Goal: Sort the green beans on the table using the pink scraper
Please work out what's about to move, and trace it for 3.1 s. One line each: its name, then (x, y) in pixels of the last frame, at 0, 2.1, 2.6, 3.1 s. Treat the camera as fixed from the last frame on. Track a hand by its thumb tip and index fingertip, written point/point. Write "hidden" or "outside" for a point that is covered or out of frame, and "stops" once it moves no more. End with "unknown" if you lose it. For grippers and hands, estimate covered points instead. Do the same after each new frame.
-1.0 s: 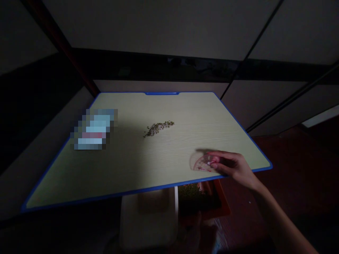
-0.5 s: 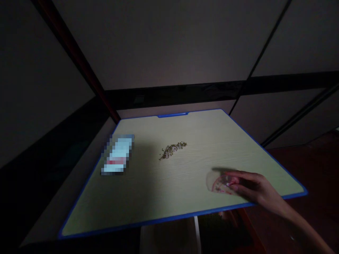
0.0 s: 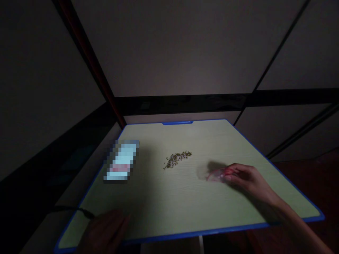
translucent pink scraper: (212, 173) (195, 155) (177, 152) (170, 162)
pile of green beans: (177, 159) (181, 166) (179, 166) (176, 168)
right hand: (224, 176)/(223, 176) (204, 156)/(197, 156) (185, 152)/(178, 153) (179, 162)/(170, 163)

